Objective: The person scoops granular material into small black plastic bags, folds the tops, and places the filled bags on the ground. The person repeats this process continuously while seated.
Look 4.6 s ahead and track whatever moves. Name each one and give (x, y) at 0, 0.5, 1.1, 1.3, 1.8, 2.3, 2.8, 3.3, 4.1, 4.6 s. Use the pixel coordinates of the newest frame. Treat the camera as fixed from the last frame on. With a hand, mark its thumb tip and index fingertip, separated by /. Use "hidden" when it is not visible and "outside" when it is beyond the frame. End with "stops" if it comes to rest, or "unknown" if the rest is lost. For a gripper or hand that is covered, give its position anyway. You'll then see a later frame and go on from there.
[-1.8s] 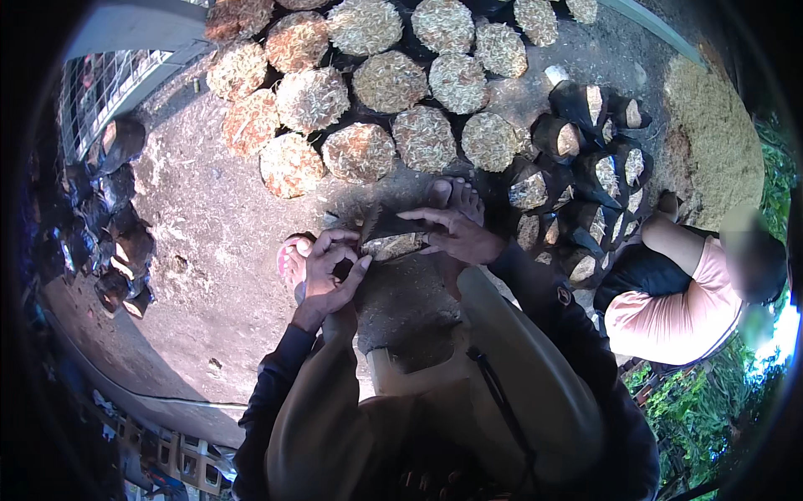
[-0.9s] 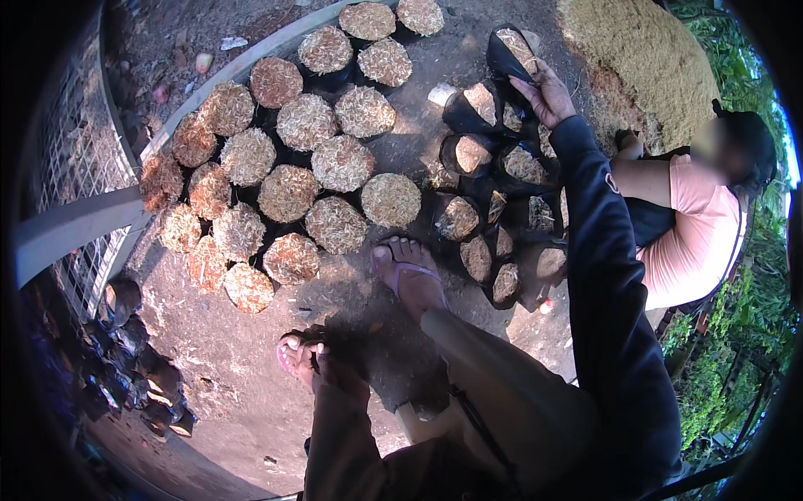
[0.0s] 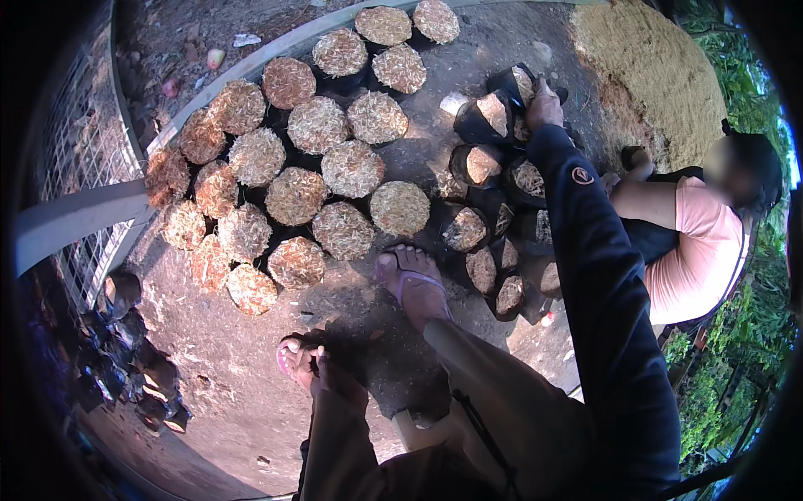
small black plastic bag of granular material: (120, 292) (120, 292) (120, 292) (120, 292) (120, 292) (126, 292) (248, 356) (360, 312) (353, 322) (352, 318)
left hand: (315, 343)/(313, 346) (318, 345)/(317, 349) (333, 346)/(330, 350) (319, 343)/(316, 344) (150, 312)/(133, 318) (136, 311)/(132, 311) (254, 385)/(251, 381) (345, 340)/(344, 331) (342, 334)/(332, 323) (338, 334)/(331, 324)
right hand: (532, 100)/(535, 87) (520, 105)/(525, 102) (531, 99)/(536, 95) (542, 94)/(548, 89) (498, 155)/(500, 149) (439, 183)/(439, 182) (385, 297)/(385, 288) (388, 295)/(379, 283) (385, 315)/(373, 296) (386, 301)/(382, 285)

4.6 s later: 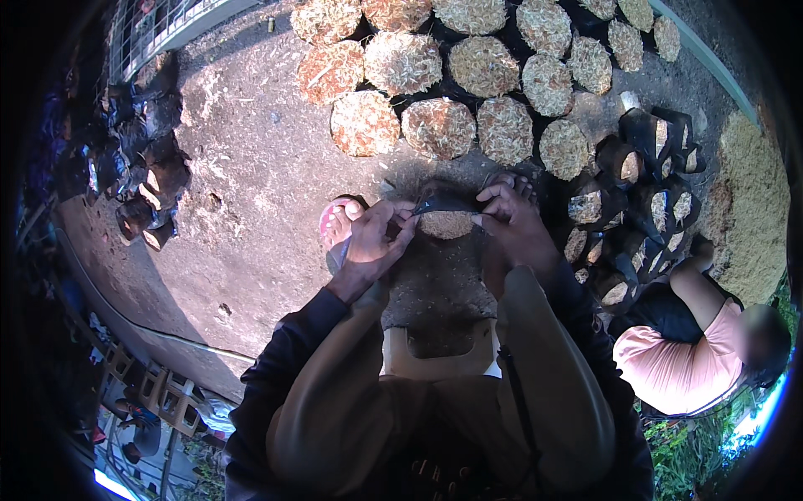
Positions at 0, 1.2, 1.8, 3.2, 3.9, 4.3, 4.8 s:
small black plastic bag of granular material: (444, 215) (450, 216) (451, 218) (440, 208) (672, 210) (744, 230) (702, 190)
left hand: (412, 223)/(410, 209) (439, 236)/(440, 227) (427, 232)/(428, 219) (411, 217)/(404, 212) (371, 233)/(351, 215) (367, 226)/(338, 208) (354, 220)/(321, 195)
right hand: (479, 219)/(482, 202) (478, 238)/(462, 216) (478, 238)/(457, 216) (475, 211)/(469, 183) (663, 225)/(662, 194) (712, 228)/(711, 219) (679, 195)/(678, 190)

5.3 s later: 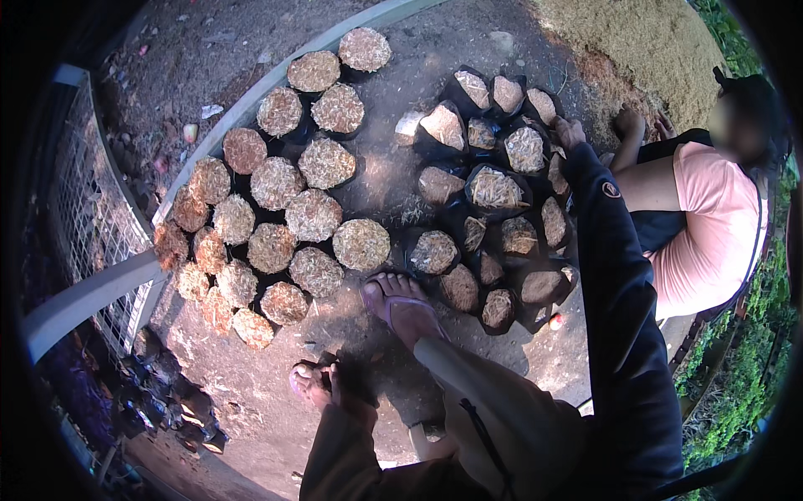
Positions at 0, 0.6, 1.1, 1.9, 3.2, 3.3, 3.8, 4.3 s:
small black plastic bag of granular material: (540, 106) (541, 107) (325, 199) stops
small black plastic bag of granular material: (194, 407) (194, 407) (194, 407) (194, 407) (289, 384) (317, 371) (340, 333) (338, 329)
left hand: (327, 366)/(316, 369) (329, 366)/(322, 370) (337, 368)/(332, 371) (230, 407)/(238, 405) (290, 399)/(292, 403) (315, 381)/(312, 383) (335, 335)/(330, 338) (338, 337)/(330, 338)
right hand: (551, 116)/(551, 125) (561, 114)/(568, 113) (579, 107)/(583, 96) (385, 322)/(382, 318) (378, 340)/(367, 327) (380, 336)/(368, 324) (380, 328)/(365, 311) (376, 342)/(358, 326)

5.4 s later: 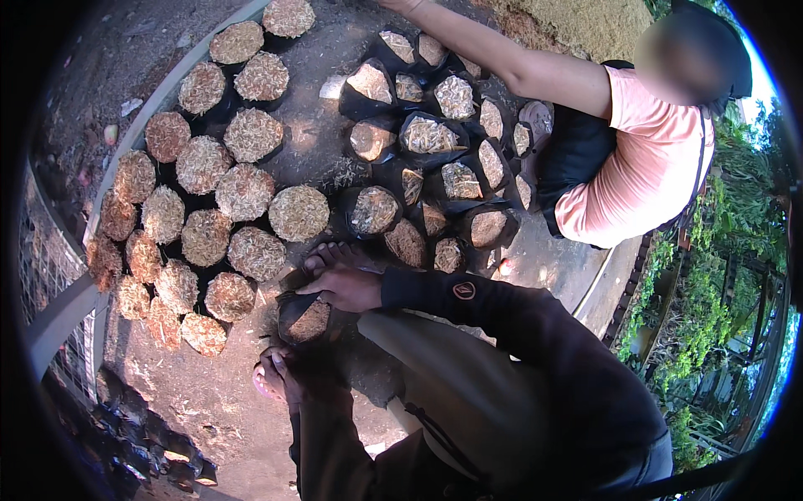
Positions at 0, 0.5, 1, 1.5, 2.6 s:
small black plastic bag of granular material: (304, 318) (294, 310) (333, 204) (366, 149) (525, 116)
left hand: (276, 350)/(280, 354) (275, 355)/(276, 361) (274, 355)/(274, 362) (257, 354)/(265, 357) (272, 361)/(281, 368)
right hand: (324, 294)/(300, 290) (316, 283)/(281, 279) (374, 184)/(341, 168) (405, 140)/(378, 118) (550, 142)/(540, 123)

